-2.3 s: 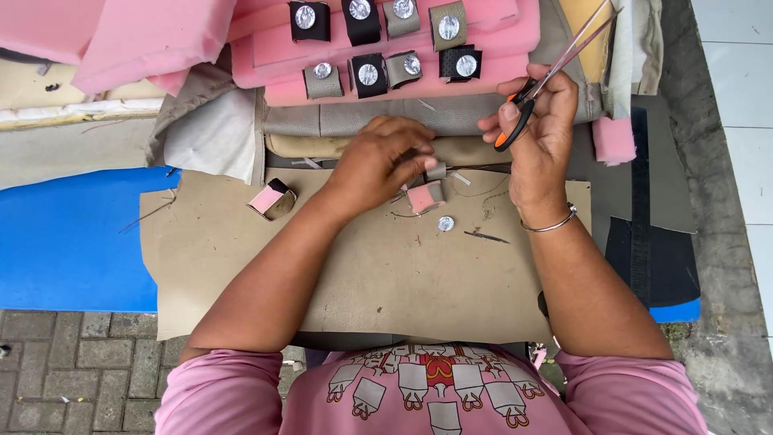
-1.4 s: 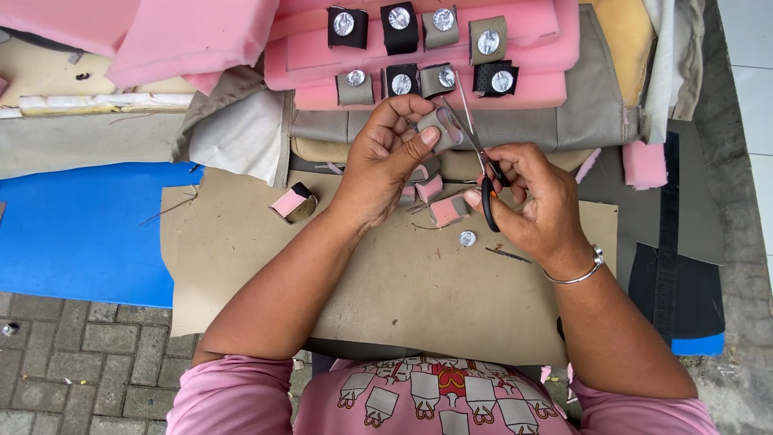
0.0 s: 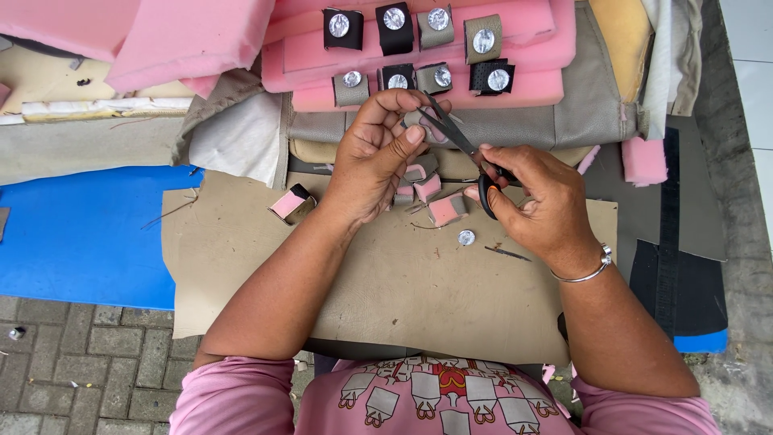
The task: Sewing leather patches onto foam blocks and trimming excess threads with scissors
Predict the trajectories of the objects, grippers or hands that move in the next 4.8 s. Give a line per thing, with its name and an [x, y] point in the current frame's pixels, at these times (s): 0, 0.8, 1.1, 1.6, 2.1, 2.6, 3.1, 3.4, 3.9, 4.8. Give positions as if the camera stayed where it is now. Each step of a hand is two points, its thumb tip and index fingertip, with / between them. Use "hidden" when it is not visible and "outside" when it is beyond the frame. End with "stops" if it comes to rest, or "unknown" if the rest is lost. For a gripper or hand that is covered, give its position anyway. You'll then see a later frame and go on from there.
black and orange scissors: [475, 153] [471, 158] [472, 162] [480, 149] [475, 153] [474, 154] [474, 154] [471, 159] [471, 156] [456, 110]
grey leather-covered pink foam block: [432, 128] [435, 140] [436, 143] [432, 132] [427, 134] [432, 137] [437, 145] [435, 139] [431, 129] [418, 115]
left hand: [421, 126]/[417, 104] [435, 141]/[429, 116] [433, 143]/[431, 120] [423, 134]/[431, 106] [435, 147]/[429, 96] [435, 145]/[438, 110] [442, 155]/[445, 121] [431, 146]/[440, 116] [435, 142]/[436, 117] [409, 116]/[414, 95]
right hand: [473, 183]/[481, 148] [470, 186]/[477, 154] [472, 187]/[479, 156] [473, 183]/[487, 153] [465, 188]/[480, 155] [467, 180]/[478, 154] [466, 189]/[477, 160] [467, 191]/[480, 161] [466, 193]/[475, 155] [469, 163]/[469, 114]

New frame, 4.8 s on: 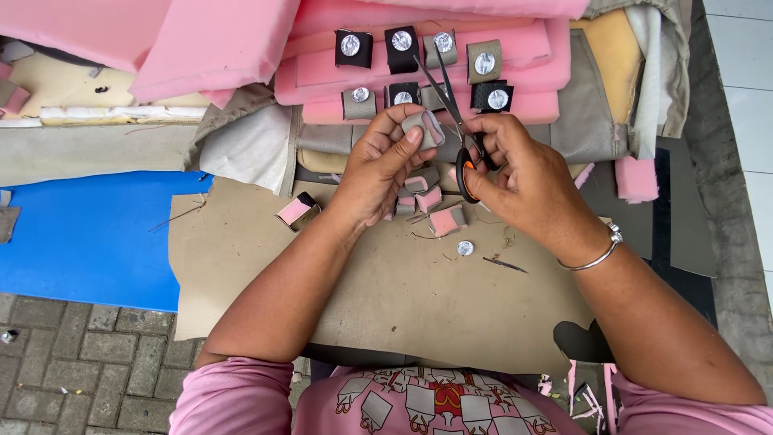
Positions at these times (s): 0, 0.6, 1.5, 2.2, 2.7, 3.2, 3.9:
black and orange scissors: [460, 126] [456, 164] [464, 165] [469, 165] [469, 160] [464, 161] [464, 166]
grey leather-covered pink foam block: [424, 129] [422, 129] [437, 150] [436, 149] [434, 140] [427, 133] [429, 140]
left hand: [416, 130]/[420, 111] [416, 131]/[420, 111] [433, 151]/[439, 131] [420, 138]/[432, 123] [432, 151]/[439, 127] [422, 133]/[428, 119] [436, 145]/[434, 121]
right hand: [472, 175]/[472, 130] [462, 200]/[467, 170] [467, 197]/[470, 168] [472, 193]/[473, 168] [470, 195]/[476, 164] [464, 199]/[472, 169] [466, 198]/[468, 170]

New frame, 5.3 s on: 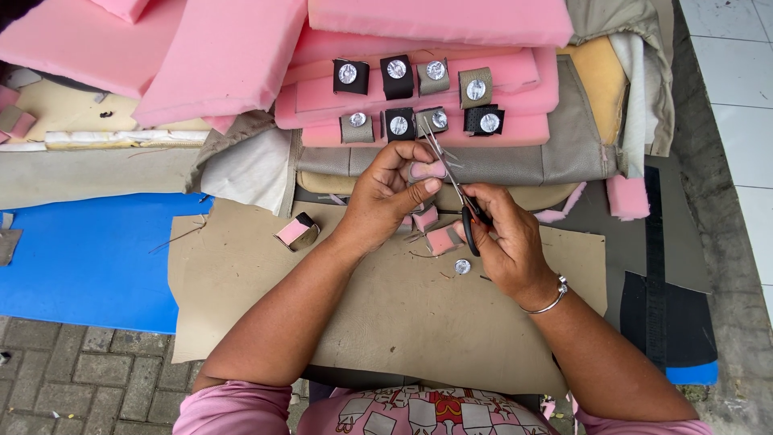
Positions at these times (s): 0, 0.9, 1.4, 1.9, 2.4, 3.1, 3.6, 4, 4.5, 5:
grey leather-covered pink foam block: [425, 172] [428, 162] [430, 167] [433, 171] [437, 181] [431, 181] [430, 186] [428, 188] [430, 194] [425, 172]
left hand: [437, 184]/[427, 160] [430, 170]/[429, 141] [429, 175]/[427, 148] [432, 180]/[433, 155] [437, 187]/[440, 162] [420, 167]/[437, 162] [421, 173]/[442, 173] [423, 175]/[442, 177] [423, 179]/[442, 184] [423, 175]/[417, 155]
right hand: [460, 221]/[462, 194] [465, 217]/[470, 191] [468, 216]/[471, 191] [466, 217]/[467, 193] [466, 220]/[470, 194] [461, 222]/[467, 191] [463, 225]/[469, 197] [464, 225]/[467, 199] [472, 218]/[471, 196] [466, 213]/[476, 184]

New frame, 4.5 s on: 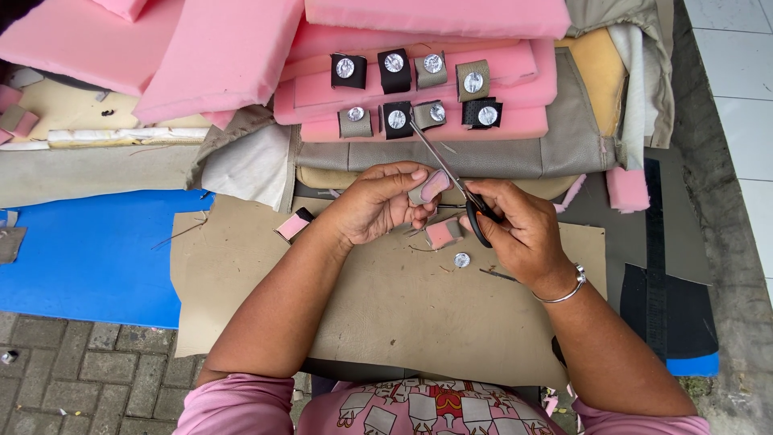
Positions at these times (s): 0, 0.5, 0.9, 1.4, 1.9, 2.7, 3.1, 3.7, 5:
black and orange scissors: [461, 190] [468, 172] [455, 181] stops
grey leather-covered pink foam block: [429, 187] [424, 165] [415, 164] [420, 167] [422, 162] [422, 168] [423, 169] [425, 173] [418, 160]
left hand: [421, 172]/[441, 177] [422, 168]/[415, 149] [421, 167]/[419, 145] [427, 168]/[424, 150] [431, 169]/[427, 140] [424, 170]/[424, 151] [427, 171]/[427, 156] [434, 180]/[429, 148] [424, 171]/[410, 133]

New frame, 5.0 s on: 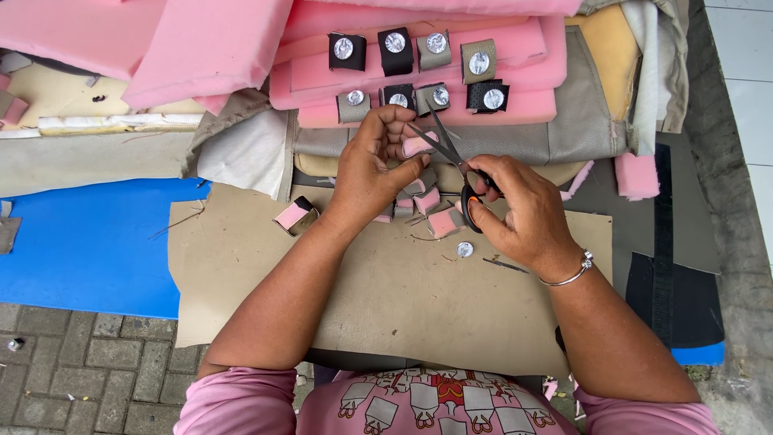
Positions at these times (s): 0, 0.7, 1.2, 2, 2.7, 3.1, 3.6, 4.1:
black and orange scissors: [463, 166] [466, 169] [459, 167] [481, 153] [479, 159] [483, 162] [492, 187] [477, 193]
grey leather-covered pink foam block: [419, 145] [425, 148] [420, 143] [421, 180] [424, 136] [416, 135] stops
left hand: [425, 157]/[411, 117] [434, 162]/[419, 136] [427, 146]/[430, 122] [421, 202]/[424, 168] [406, 135]/[413, 114] [397, 150]/[409, 113] [408, 140]/[407, 125] [404, 133]/[402, 127]
right hand: [469, 199]/[470, 166] [477, 189]/[469, 168] [467, 198]/[467, 167] [485, 172]/[491, 148] [485, 181]/[486, 155] [502, 182]/[492, 156] [512, 203]/[500, 184] [497, 207]/[497, 203]

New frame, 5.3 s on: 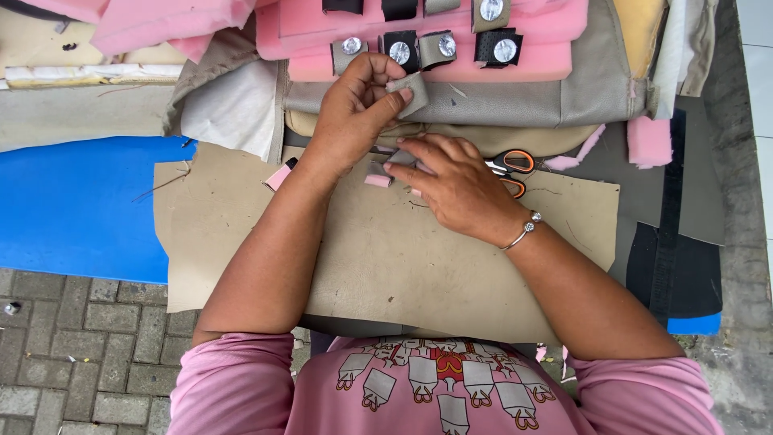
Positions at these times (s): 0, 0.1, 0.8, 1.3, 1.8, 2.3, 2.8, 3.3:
grey leather-covered pink foam block: [408, 94] [407, 92] [408, 85] [414, 94] [421, 106] [415, 111] [434, 118] [454, 131]
foam block with grey and black leather: [401, 162] [409, 163] [416, 172] [437, 163] [408, 179] [404, 179] [464, 145] [471, 141]
left hand: [408, 94]/[400, 80] [405, 91]/[397, 78] [398, 75]/[398, 70] [405, 84]/[404, 78] [417, 95]/[419, 83] [408, 88]/[417, 80] [433, 144]/[434, 101] [451, 135]/[451, 126]
right hand: [417, 191]/[388, 166] [435, 166]/[418, 141] [459, 209]/[445, 172] [455, 155]/[451, 142] [456, 152]/[444, 145] [408, 195]/[403, 166] [463, 161]/[469, 129] [475, 150]/[479, 121]

